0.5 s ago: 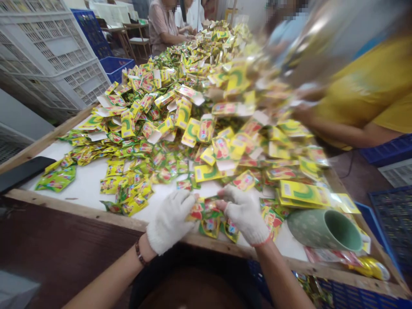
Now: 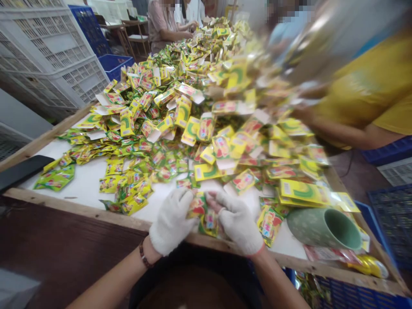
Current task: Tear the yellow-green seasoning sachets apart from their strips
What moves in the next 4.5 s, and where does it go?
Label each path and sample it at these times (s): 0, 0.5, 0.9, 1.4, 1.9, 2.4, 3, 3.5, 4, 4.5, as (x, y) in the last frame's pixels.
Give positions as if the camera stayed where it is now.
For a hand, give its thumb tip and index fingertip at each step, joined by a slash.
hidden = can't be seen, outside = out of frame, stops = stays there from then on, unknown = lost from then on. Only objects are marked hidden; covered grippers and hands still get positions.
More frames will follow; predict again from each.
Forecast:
yellow-green printed packet box: (198, 206) (192, 208) (190, 212) (188, 214) (187, 217) (191, 213) (191, 217) stops
small bunch of green seasoning sachets: hidden hidden hidden hidden (183, 185) (183, 185) (183, 183) (190, 191) (210, 188) (236, 186)
left hand: (193, 211)/(197, 193) (186, 206)/(185, 189) (186, 201)/(185, 202) (185, 198)/(187, 196) (182, 199)/(186, 201) (172, 188)/(177, 186) (157, 178)/(158, 176) (187, 189)/(185, 188) (206, 189)/(198, 187) (220, 154)/(235, 149)
right hand: (211, 204)/(204, 196) (208, 200)/(202, 196) (199, 200)/(193, 198) (196, 202)/(191, 197) (193, 203)/(189, 211) (199, 195)/(198, 205) (188, 185)/(184, 183) (193, 193)/(195, 194) (210, 186)/(210, 182) (232, 184)/(233, 183)

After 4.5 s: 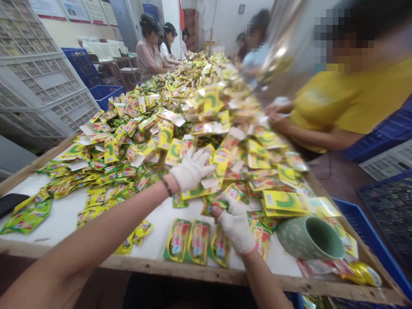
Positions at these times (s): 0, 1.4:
small bunch of green seasoning sachets: (216, 206) (210, 219)
yellow packet box with white flap: (207, 172) (192, 218)
left hand: (201, 173)/(215, 166) (186, 226)/(193, 214)
right hand: (213, 204)/(215, 203) (207, 214)/(209, 215)

